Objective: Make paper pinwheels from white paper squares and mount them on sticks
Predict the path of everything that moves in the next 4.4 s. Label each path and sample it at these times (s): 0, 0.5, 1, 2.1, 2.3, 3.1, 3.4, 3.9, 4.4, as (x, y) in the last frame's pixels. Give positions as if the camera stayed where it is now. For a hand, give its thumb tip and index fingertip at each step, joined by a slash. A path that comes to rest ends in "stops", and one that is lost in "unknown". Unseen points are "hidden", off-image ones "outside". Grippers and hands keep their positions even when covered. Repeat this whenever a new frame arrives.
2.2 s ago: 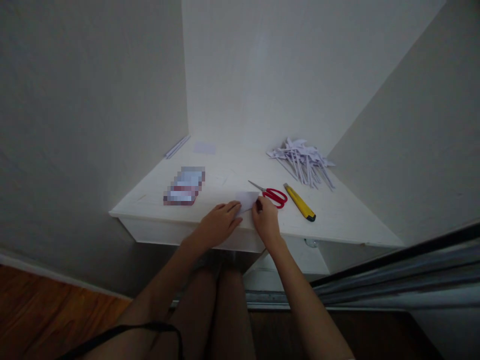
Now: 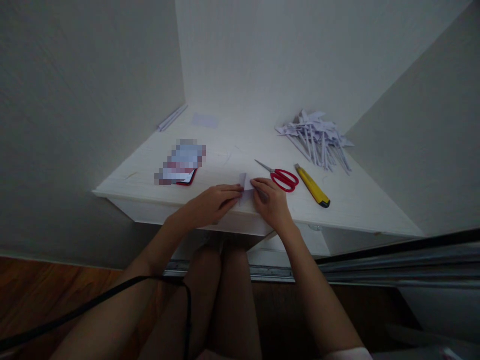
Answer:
white paper square: (247, 185) (244, 186) (245, 187) (244, 191) (244, 191) (255, 170) (248, 173) (251, 181) (251, 183)
left hand: (237, 201)/(245, 197) (235, 201)/(245, 199) (237, 200)/(246, 198) (236, 200)/(244, 199) (238, 200)/(245, 198) (249, 176)/(246, 176) (240, 172)/(244, 171) (245, 174)/(246, 177) (247, 176)/(245, 179)
right hand: (255, 191)/(248, 182) (250, 191)/(247, 183) (249, 195)/(245, 183) (247, 197)/(242, 184) (246, 197)/(242, 183) (252, 174)/(267, 163) (251, 177)/(253, 175) (252, 179)/(254, 178) (252, 180)/(253, 180)

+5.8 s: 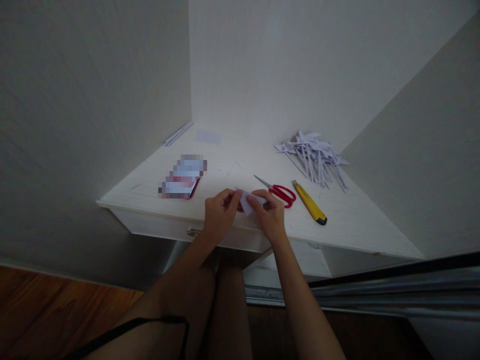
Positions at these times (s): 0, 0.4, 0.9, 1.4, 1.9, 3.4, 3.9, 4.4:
white paper square: (247, 201) (247, 202) (250, 205) (252, 210) (258, 199) (260, 199) (256, 201) (255, 201)
left hand: (243, 192)/(243, 200) (243, 191)/(242, 198) (245, 195)/(245, 202) (246, 199)/(247, 204) (254, 192)/(255, 198) (251, 204)/(255, 197) (249, 200)/(248, 198) (252, 194)/(252, 196)
right hand: (249, 197)/(249, 198) (248, 198)/(248, 198) (246, 199)/(247, 199) (248, 198)/(244, 192) (259, 178)/(256, 182) (270, 179)/(267, 182) (268, 185)/(265, 189) (269, 184)/(265, 187)

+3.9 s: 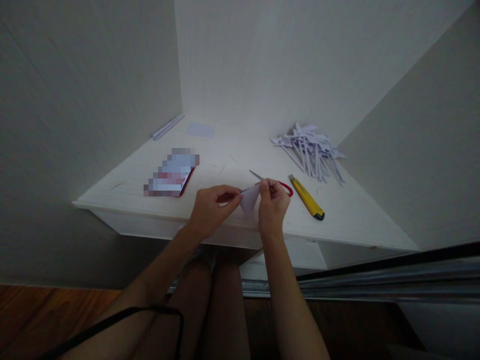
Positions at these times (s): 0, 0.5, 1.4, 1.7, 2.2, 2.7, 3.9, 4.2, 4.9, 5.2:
white paper square: (251, 198) (250, 198) (248, 199) (246, 202) (259, 200) (253, 201) (241, 208) (243, 210) (243, 200) (243, 199)
left hand: (243, 197)/(242, 195) (246, 191)/(246, 193) (244, 205)/(246, 208) (238, 208)/(243, 207) (254, 202)/(256, 196) (248, 195)/(247, 198) (236, 198)/(236, 199) (237, 206)/(241, 213) (239, 204)/(237, 204) (241, 208)/(236, 207)
right hand: (263, 181)/(260, 185) (264, 180)/(260, 184) (257, 181)/(254, 186) (255, 188)/(252, 193) (274, 184)/(269, 188) (270, 183)/(265, 187) (254, 197)/(253, 199) (254, 197)/(253, 199) (254, 187)/(253, 189) (254, 187)/(253, 189)

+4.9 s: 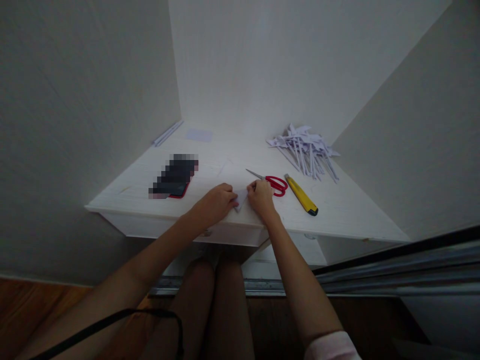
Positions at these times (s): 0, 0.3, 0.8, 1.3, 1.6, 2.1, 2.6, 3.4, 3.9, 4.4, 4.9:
left hand: (237, 203)/(235, 203) (239, 206)/(234, 206) (236, 207)/(235, 206) (232, 206)/(237, 202) (236, 209)/(236, 204) (231, 227)/(244, 210) (234, 211)/(238, 202) (240, 209)/(238, 194) (238, 208)/(240, 190) (244, 183)/(245, 171) (243, 181)/(246, 167)
right hand: (251, 187)/(250, 188) (251, 187)/(250, 188) (252, 185)/(249, 185) (190, 167)/(183, 167) (235, 166)/(224, 165) (238, 200)/(229, 189) (242, 197)/(233, 186) (243, 200)/(234, 187) (246, 199)/(242, 191) (247, 192)/(244, 195) (244, 188)/(242, 196)

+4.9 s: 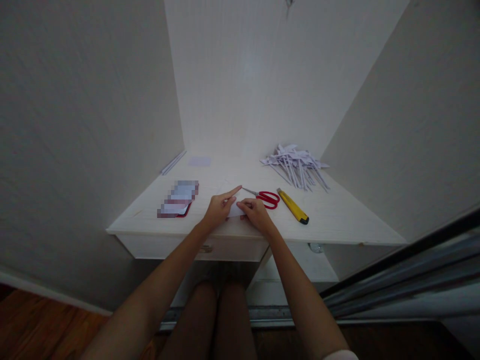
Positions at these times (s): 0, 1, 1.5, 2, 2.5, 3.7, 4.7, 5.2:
white paper square: (235, 209) (241, 210) (245, 205) (243, 203) (238, 202) (233, 199) (234, 200) (235, 195)
left hand: (236, 198)/(238, 186) (241, 212)/(241, 190) (242, 211)/(244, 194) (236, 203)/(239, 204) (230, 198)/(228, 182) (224, 195)/(222, 194) (234, 208)/(230, 186) (232, 205)/(233, 183)
right hand: (237, 204)/(237, 211) (241, 202)/(242, 209) (252, 195)/(252, 200) (244, 209)/(241, 194) (246, 211)/(242, 197) (246, 214)/(255, 188) (255, 203)/(249, 195) (262, 199)/(265, 199)

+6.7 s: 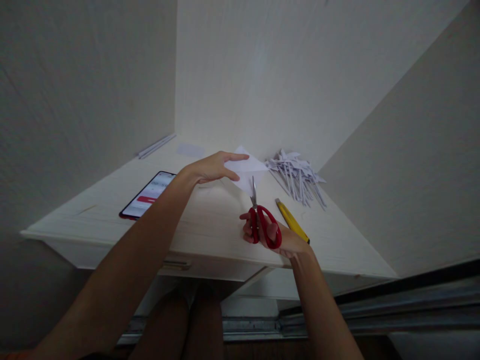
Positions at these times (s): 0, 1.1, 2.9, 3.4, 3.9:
right hand: (273, 222)/(243, 223) (272, 223)/(242, 226) (254, 206)/(249, 222) (252, 205)/(244, 221) (251, 204)/(247, 222)

